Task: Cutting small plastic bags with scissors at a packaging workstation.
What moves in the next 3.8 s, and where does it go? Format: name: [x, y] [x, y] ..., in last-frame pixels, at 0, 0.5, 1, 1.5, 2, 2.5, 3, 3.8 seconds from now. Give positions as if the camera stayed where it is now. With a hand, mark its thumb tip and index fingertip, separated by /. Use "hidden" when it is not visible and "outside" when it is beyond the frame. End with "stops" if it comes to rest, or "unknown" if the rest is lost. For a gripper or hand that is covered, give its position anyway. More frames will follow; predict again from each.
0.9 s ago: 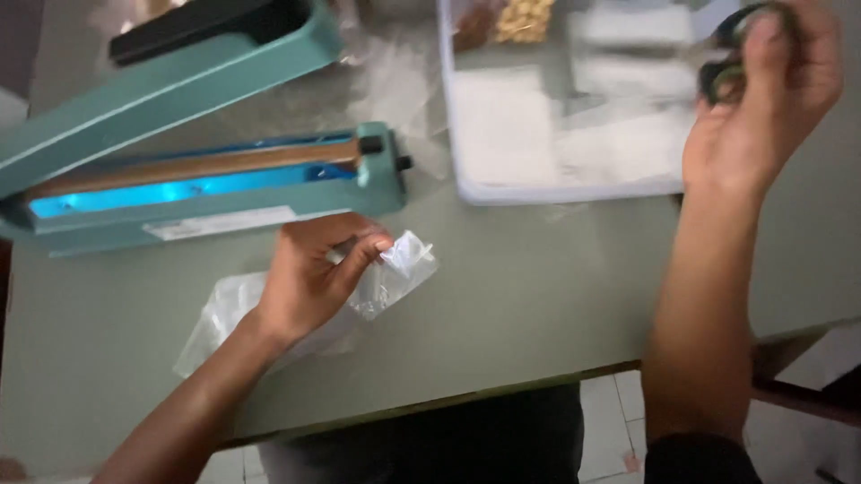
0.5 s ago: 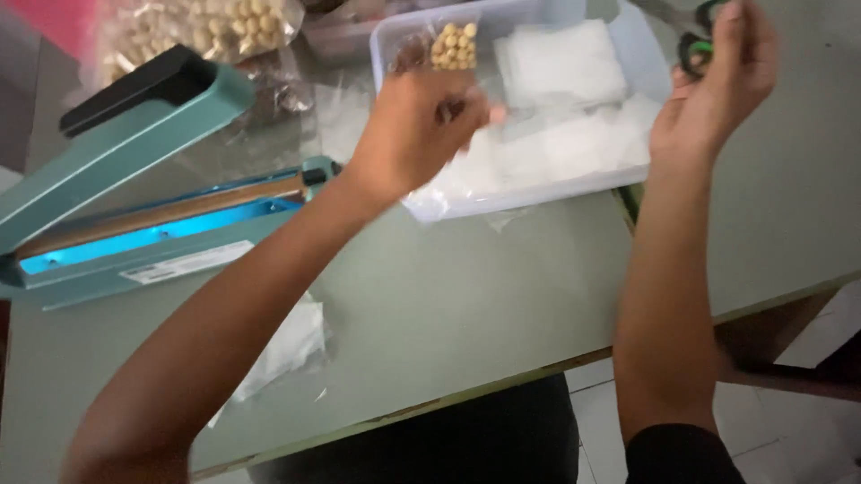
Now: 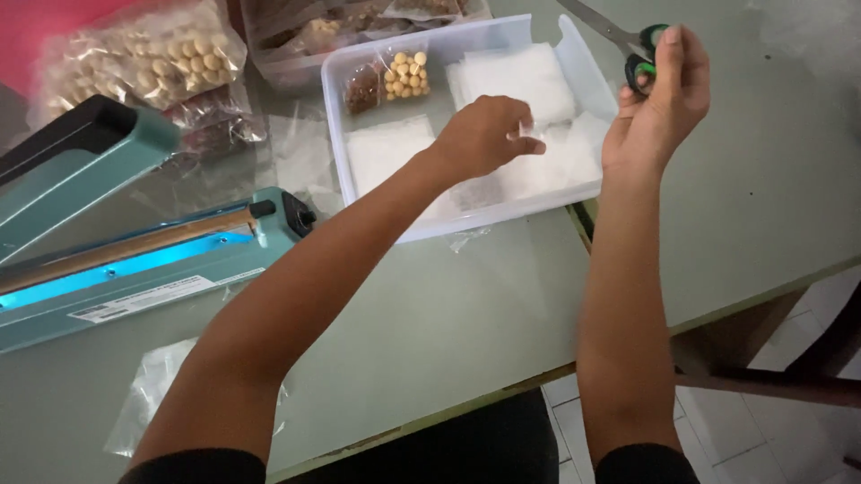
scissors with green and black handles: [627, 43] [642, 63] [473, 116] [388, 196] [392, 194] [389, 208] [387, 217] [387, 219]
small clear plastic bag: hidden hidden [245, 365] [242, 333] [255, 314] [246, 282] [262, 289] [265, 293]
left hand: [543, 146]/[515, 133] [280, 326]/[287, 309] [243, 381]/[235, 368] [259, 346]/[253, 261] [233, 290]/[269, 273] [247, 289]/[238, 291] [256, 298]/[248, 266] [260, 297]/[256, 262]
right hand: [672, 41]/[673, 36] [658, 47]/[655, 37] [489, 105]/[496, 78] [399, 172]/[408, 140] [401, 164]/[410, 140] [394, 180]/[414, 154] [393, 194]/[411, 164] [393, 192]/[407, 163]

